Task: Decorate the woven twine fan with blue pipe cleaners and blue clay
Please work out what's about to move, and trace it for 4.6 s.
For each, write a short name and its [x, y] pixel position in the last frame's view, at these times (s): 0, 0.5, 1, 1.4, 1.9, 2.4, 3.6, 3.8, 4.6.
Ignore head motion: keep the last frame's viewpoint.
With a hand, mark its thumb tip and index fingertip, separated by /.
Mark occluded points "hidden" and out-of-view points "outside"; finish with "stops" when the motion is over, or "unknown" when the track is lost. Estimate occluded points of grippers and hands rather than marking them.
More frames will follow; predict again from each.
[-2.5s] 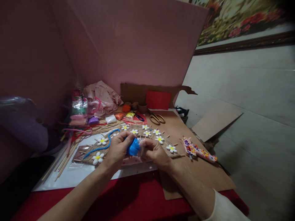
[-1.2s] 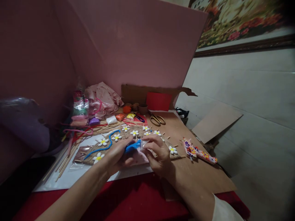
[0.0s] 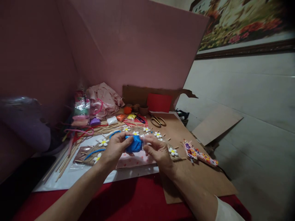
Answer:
blue clay in clear plastic bag: [134, 144] [139, 154] [143, 165] [147, 176] [138, 168] [144, 167] [137, 179] [136, 179] [139, 180]
left hand: [137, 137]/[135, 138] [136, 135]/[140, 139] [145, 149]/[144, 148] [145, 153]/[141, 157] [142, 145]/[138, 149] [141, 146]/[136, 148] [145, 154]/[139, 160] [145, 154]/[138, 159] [148, 157]/[138, 163]
right hand: [144, 146]/[141, 138] [148, 147]/[145, 143] [146, 152]/[146, 153] [150, 159]/[147, 159] [147, 158]/[138, 154] [145, 152]/[145, 156] [147, 160]/[138, 169] [145, 159]/[141, 171] [146, 159]/[141, 174]

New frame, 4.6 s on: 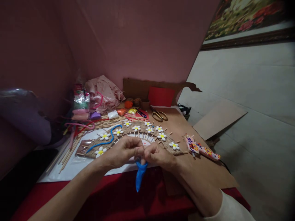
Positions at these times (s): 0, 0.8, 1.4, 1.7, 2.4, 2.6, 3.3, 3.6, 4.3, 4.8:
blue clay in clear plastic bag: [140, 174] [143, 173] [142, 168] [142, 172] [140, 134] [139, 135] [138, 136] [137, 137] stops
left hand: [149, 150]/[139, 156] [151, 152]/[142, 154] [148, 152]/[140, 152] [148, 151]/[142, 153] [139, 131]/[141, 133] [138, 130]/[141, 134] [138, 131]/[139, 130] [137, 133]/[138, 131] stops
right hand: [147, 152]/[142, 167] [148, 153]/[141, 167] [152, 142]/[144, 159] [147, 154]/[144, 167] [151, 132]/[146, 131] [150, 135]/[145, 129] [147, 142]/[143, 130] [147, 144]/[141, 134] [146, 148]/[139, 134] [150, 147]/[142, 135]

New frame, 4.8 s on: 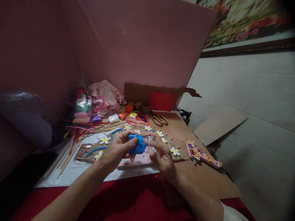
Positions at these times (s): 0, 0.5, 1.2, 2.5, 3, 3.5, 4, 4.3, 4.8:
left hand: [139, 139]/[139, 137] [138, 140]/[138, 138] [138, 138]/[138, 137] [142, 138]/[137, 139] [140, 135]/[133, 139] [142, 136]/[136, 140] stops
right hand: [151, 153]/[143, 141] [153, 154]/[143, 144] [157, 152]/[145, 143] [140, 156]/[139, 148] [144, 148]/[139, 146] [143, 149]/[142, 147] [142, 152]/[140, 146] [143, 149]/[141, 142] [141, 155]/[139, 153]

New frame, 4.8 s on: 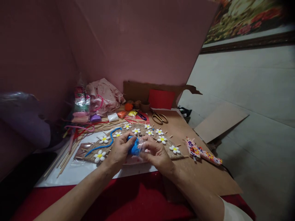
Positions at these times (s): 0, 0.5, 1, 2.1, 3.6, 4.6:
left hand: [140, 136]/[134, 141] [140, 135]/[135, 140] [138, 133]/[133, 139] [140, 135]/[135, 142] [139, 134]/[136, 139] [137, 143]/[131, 138]
right hand: [140, 154]/[138, 152] [142, 151]/[138, 145] [142, 151]/[141, 147] [139, 157]/[138, 153] [140, 154]/[140, 152] [143, 146]/[139, 140]

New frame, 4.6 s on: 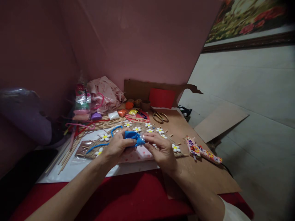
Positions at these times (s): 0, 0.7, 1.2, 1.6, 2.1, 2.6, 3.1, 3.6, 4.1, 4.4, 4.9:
left hand: [138, 141]/[132, 136] [137, 142]/[134, 140] [135, 142]/[132, 144] [139, 143]/[135, 140] [138, 140]/[135, 138] [144, 145]/[143, 134] [140, 137]/[139, 136] [140, 137]/[138, 138] [140, 139]/[138, 140] stops
right hand: [145, 144]/[140, 138] [145, 144]/[139, 140] [143, 147]/[138, 142] [140, 151]/[137, 140] [146, 144]/[140, 137] [148, 137]/[149, 136] [148, 139]/[146, 135] [146, 140]/[145, 141] [147, 139]/[148, 139] [148, 143]/[143, 140] [143, 146]/[141, 141]

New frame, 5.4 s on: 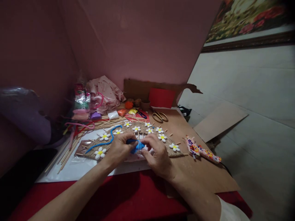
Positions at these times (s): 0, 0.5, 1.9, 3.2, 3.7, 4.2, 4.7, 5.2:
blue clay in clear plastic bag: [136, 145] [135, 146] [136, 144] [135, 140] [135, 143] [134, 144] [129, 139] [132, 139]
small piece of blue clay: hidden hidden hidden hidden hidden hidden [157, 130] [164, 132]
left hand: [138, 143]/[137, 145] [139, 139]/[134, 140] [137, 147]/[136, 145] [141, 138]/[135, 138] [141, 142]/[138, 142] [144, 143]/[142, 144] [138, 132]/[133, 133] [139, 134]/[134, 134]
right hand: [143, 149]/[139, 144] [146, 147]/[140, 141] [145, 149]/[141, 144] [145, 142]/[144, 138] [144, 145]/[140, 139] [142, 148]/[141, 148] [157, 132]/[155, 126] [161, 127]/[160, 130]

